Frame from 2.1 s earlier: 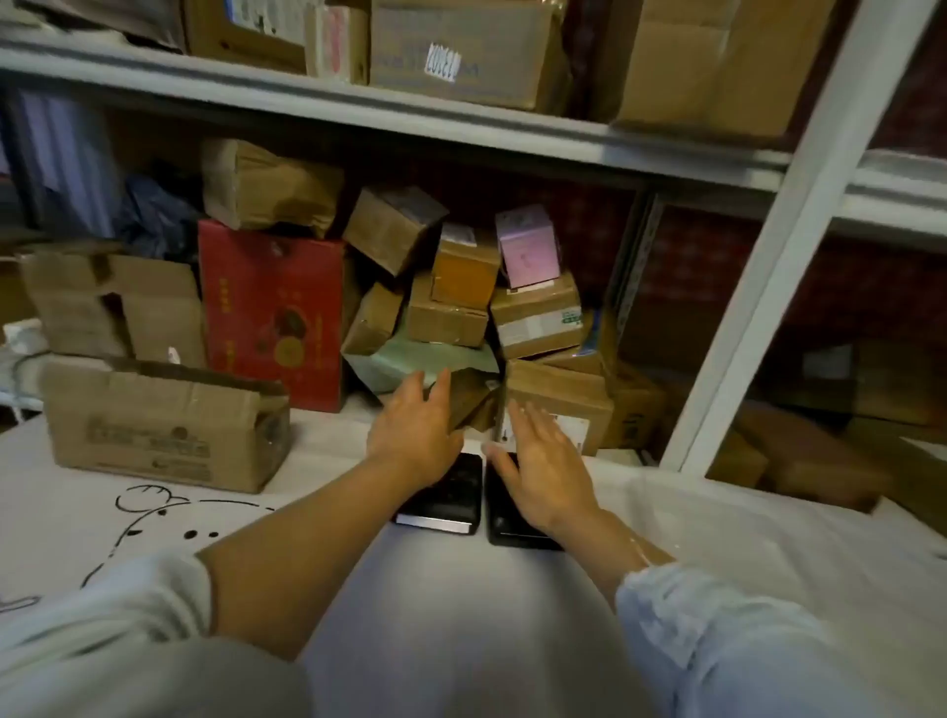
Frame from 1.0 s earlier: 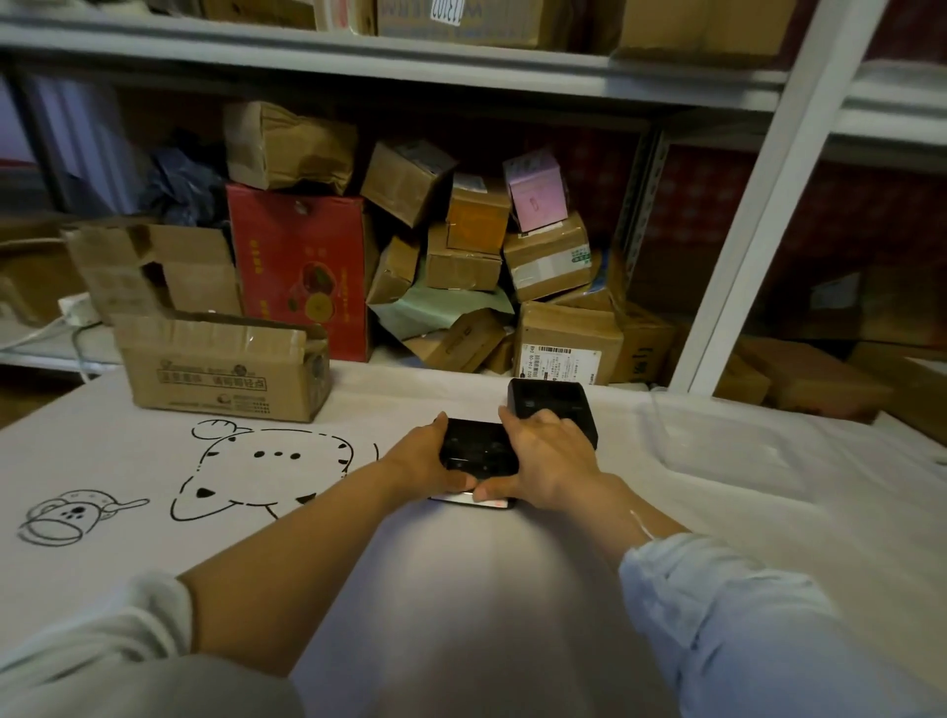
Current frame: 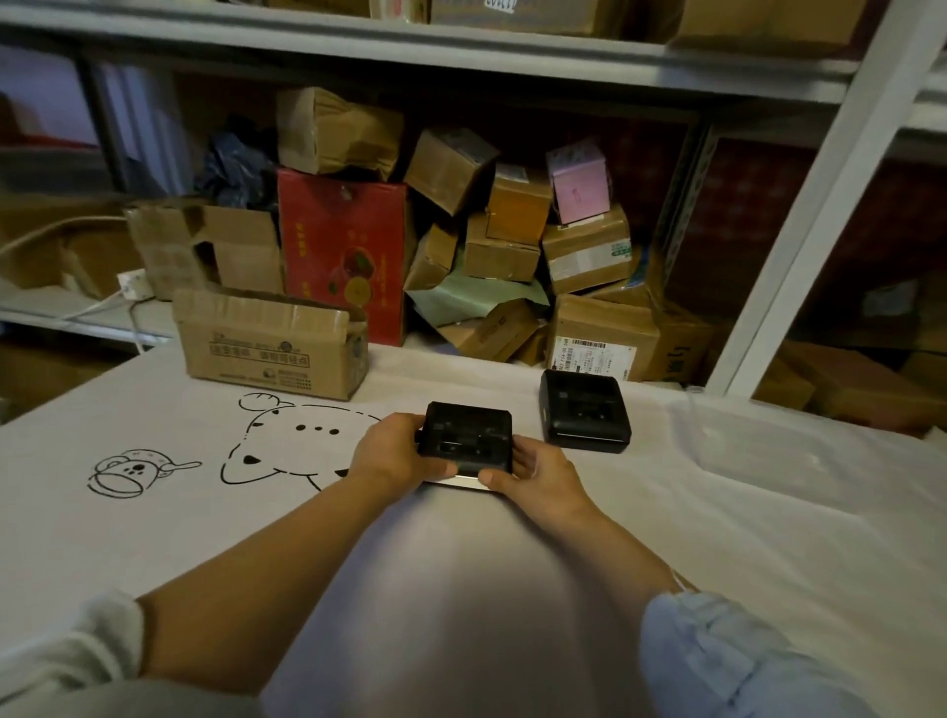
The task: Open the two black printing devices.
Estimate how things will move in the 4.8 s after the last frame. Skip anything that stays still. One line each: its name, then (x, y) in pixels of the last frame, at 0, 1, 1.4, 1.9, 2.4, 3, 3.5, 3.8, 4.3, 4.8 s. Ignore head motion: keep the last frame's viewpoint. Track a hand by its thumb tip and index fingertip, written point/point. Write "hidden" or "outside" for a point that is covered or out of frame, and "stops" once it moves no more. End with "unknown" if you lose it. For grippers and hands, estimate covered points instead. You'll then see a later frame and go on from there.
small black portable printer: (466, 440) (465, 438) (467, 440) (474, 421) (491, 422) (515, 426) stops
larger black portable printer: (584, 409) (584, 409) (584, 409) (584, 409) (584, 405) (591, 453) stops
left hand: (454, 467)/(438, 428) (458, 461)/(438, 419) (465, 391)/(438, 399) (466, 351)/(439, 387) (488, 386)/(414, 377) (540, 475)/(536, 450) (566, 482)/(535, 453) (567, 481)/(535, 449) (565, 479)/(538, 447) (580, 419)/(543, 435)
right hand: (481, 478)/(492, 437) (478, 463)/(488, 432) (495, 405)/(509, 390) (516, 407)/(537, 385) (541, 429)/(614, 393) (576, 486)/(625, 436) (600, 498)/(607, 464) (599, 497)/(610, 467) (601, 492)/(610, 471) (620, 424)/(624, 429)

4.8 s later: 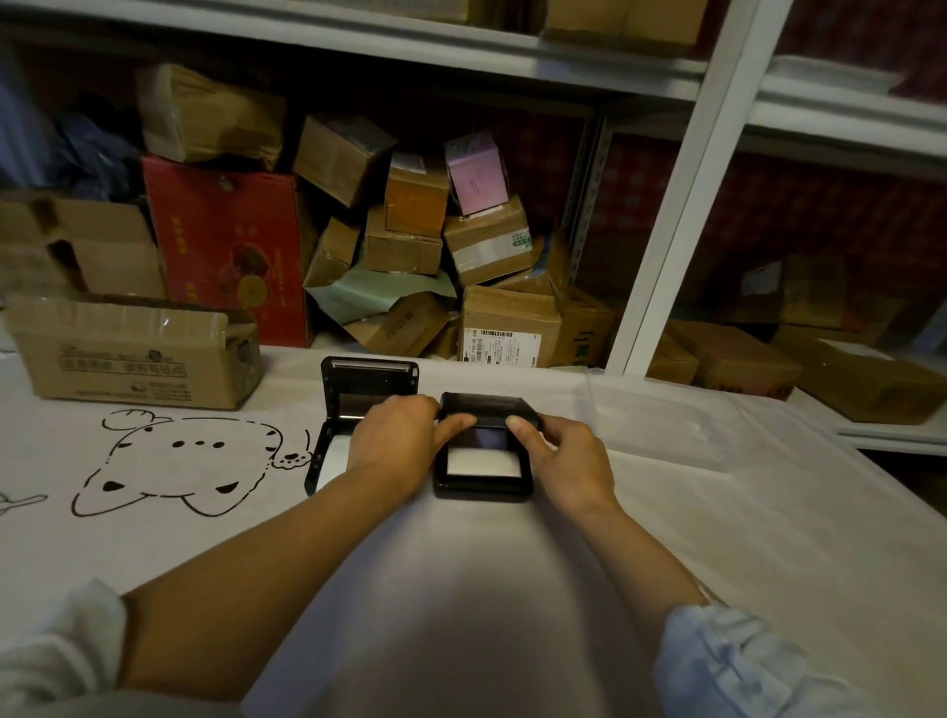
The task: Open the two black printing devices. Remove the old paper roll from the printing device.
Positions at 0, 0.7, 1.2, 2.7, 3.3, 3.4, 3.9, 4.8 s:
larger black portable printer: (484, 446) (487, 430) stops
small white used paper roll: (482, 462) (482, 462) (482, 462) (485, 460) (484, 449) (487, 445) (479, 434) (619, 422)
left hand: (471, 410)/(439, 429) (471, 348)/(458, 343) (471, 368)/(473, 340) (476, 477)/(485, 439) (468, 451)/(487, 436) (470, 442)/(485, 436) (458, 423)/(470, 423) (602, 429)/(604, 427)
right hand: (512, 411)/(520, 416) (516, 392)/(540, 391) (511, 397)/(528, 358) (500, 452)/(501, 421) (497, 447)/(489, 441) (505, 434)/(493, 428) (494, 423)/(488, 421) (629, 425)/(629, 424)

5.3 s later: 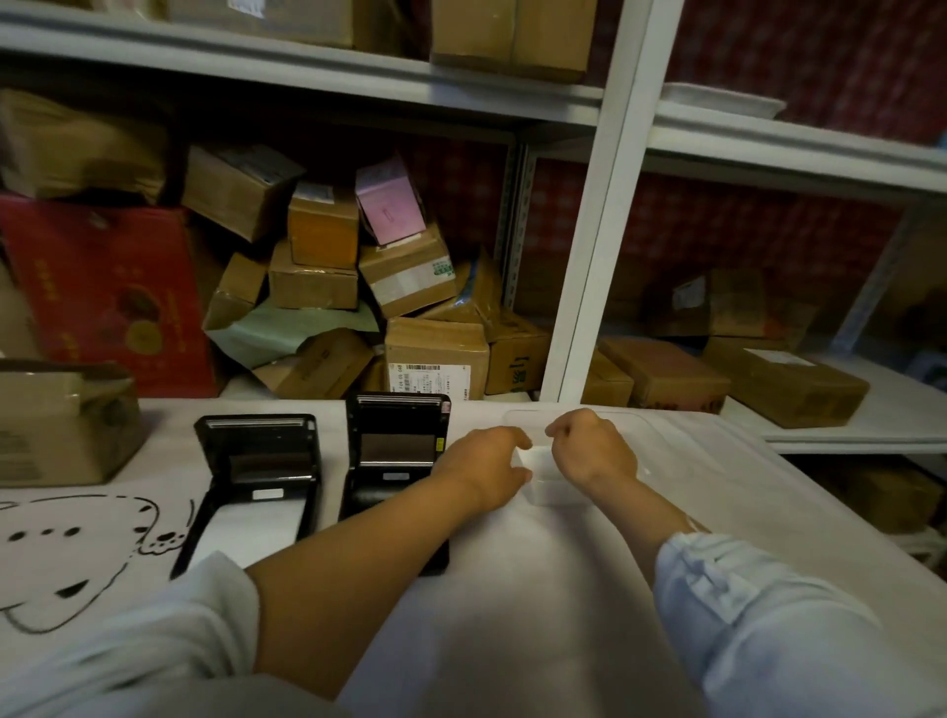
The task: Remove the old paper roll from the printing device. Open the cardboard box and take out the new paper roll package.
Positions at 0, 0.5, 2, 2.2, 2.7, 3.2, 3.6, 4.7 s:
small black portable printer: (256, 494) (256, 494) (256, 494) (256, 494) (237, 484) (260, 487) (257, 485) (231, 445)
larger black portable printer: (397, 477) (397, 477) (397, 477) (397, 477) (397, 477) (403, 476) (367, 475) (346, 444)
white folded label paper stack: (247, 536) (266, 550) (532, 454) (537, 462) (543, 468) (549, 474) stops
open brown cardboard box: (62, 425) (62, 425) (62, 425) (62, 425) (62, 425) (62, 425) (62, 425) (20, 446)
left hand: (529, 470)/(529, 439) (290, 507)/(301, 495) (366, 483)/(371, 491) (370, 485)/(377, 492) (368, 553)/(366, 472) (315, 574)/(322, 494) (294, 514)/(299, 478) (20, 419)/(42, 409)
right hand: (559, 433)/(555, 428) (351, 507)/(336, 512) (539, 469)/(563, 448) (553, 463)/(569, 444) (504, 400)/(507, 423) (439, 473)/(444, 477) (404, 395)/(410, 411) (58, 424)/(61, 423)

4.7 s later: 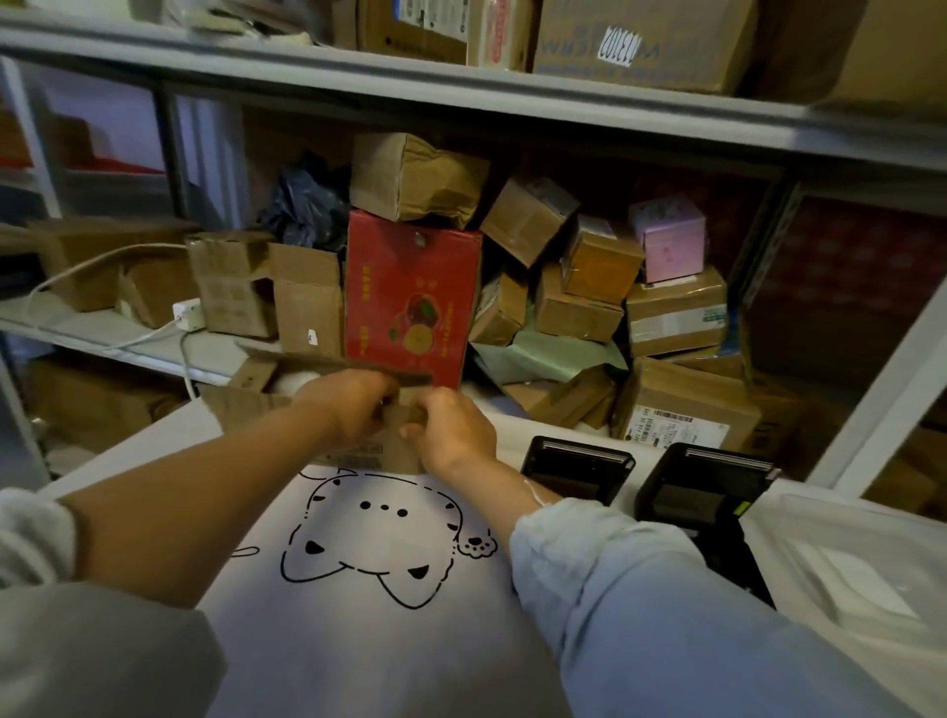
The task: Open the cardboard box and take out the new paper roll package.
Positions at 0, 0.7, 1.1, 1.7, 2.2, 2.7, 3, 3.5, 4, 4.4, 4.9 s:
open brown cardboard box: (326, 415) (355, 480) (339, 478) (334, 476) (339, 472) (347, 468) (339, 468) (352, 478) (352, 465) (369, 448) (315, 429)
white foam wrapping: (296, 383) (296, 383) (296, 383) (296, 383) (325, 452) (338, 454) (339, 448) (342, 450) (357, 417) (351, 377) (365, 333)
clear zip bag with white paper roll: hidden hidden hidden hidden hidden hidden hidden hidden (370, 468) (378, 446) (379, 406)
left hand: (387, 409)/(395, 401) (361, 492)/(372, 477) (386, 520)/(372, 509) (407, 484)/(385, 479) (308, 445)/(301, 417) (328, 485)/(338, 444) (339, 469)/(340, 437) (350, 490)/(354, 446) (362, 432)/(366, 374) (356, 501)/(351, 450) (333, 484)/(344, 452)
right hand: (409, 418)/(407, 416) (407, 478)/(404, 474) (421, 498)/(397, 489) (445, 443)/(433, 429) (341, 455)/(381, 444) (343, 477)/(369, 444) (304, 447)/(354, 435) (313, 476)/(358, 447) (337, 411)/(353, 427) (367, 362)/(382, 393) (382, 339)/(390, 384)

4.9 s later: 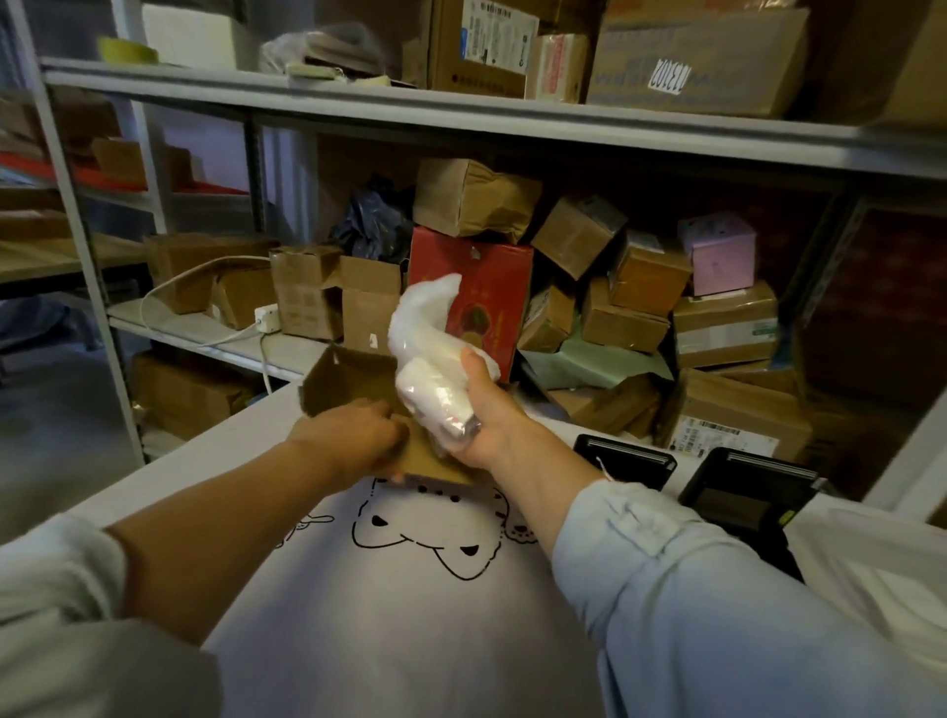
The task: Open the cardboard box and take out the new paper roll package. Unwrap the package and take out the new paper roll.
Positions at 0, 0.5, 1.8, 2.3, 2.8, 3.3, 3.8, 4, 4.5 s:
open brown cardboard box: (382, 417) (389, 391) (400, 419) (402, 415) (400, 425) (412, 426) stops
white foam wrapping: (429, 335) (453, 426) (417, 497) (419, 491) (373, 513) (348, 478) (353, 497) stops
clear zip bag with white paper roll: (438, 400) (475, 496) (448, 565) (450, 561) (423, 574) (441, 584) (497, 583) (496, 576) (511, 572)
left hand: (396, 466)/(405, 440) (410, 422)/(404, 398) (370, 480)/(374, 453) (364, 446)/(370, 431) (363, 430)/(388, 373) (437, 527)/(440, 484) (525, 516)/(518, 481) (503, 488)/(497, 480) (506, 456)/(508, 456)
right hand: (444, 340)/(447, 382) (485, 427)/(492, 453) (454, 490)/(467, 505) (457, 484)/(469, 502) (419, 494)/(437, 511) (469, 549)/(471, 534) (509, 517)/(506, 523) (549, 530)/(554, 530) (589, 468)/(574, 486)

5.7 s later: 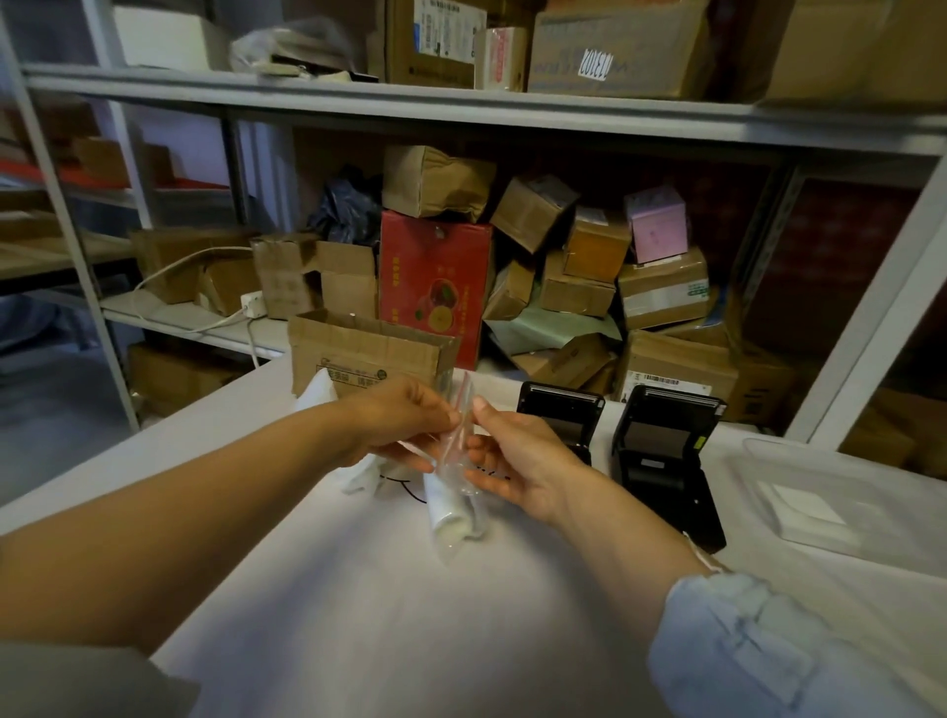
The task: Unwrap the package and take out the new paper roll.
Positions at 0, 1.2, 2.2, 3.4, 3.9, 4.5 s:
clear zip bag with white paper roll: (451, 496) (417, 511) (414, 514) (441, 523) (428, 530) (444, 501)
left hand: (460, 415)/(466, 437) (484, 435)/(482, 445) (438, 432)/(445, 436) (456, 456)/(455, 470) (424, 461)/(418, 470) (434, 441)/(433, 457)
right hand: (468, 403)/(455, 421) (473, 413)/(469, 425) (482, 440)/(479, 430) (461, 476)/(469, 455) (431, 487)/(434, 476) (468, 459)/(455, 454)

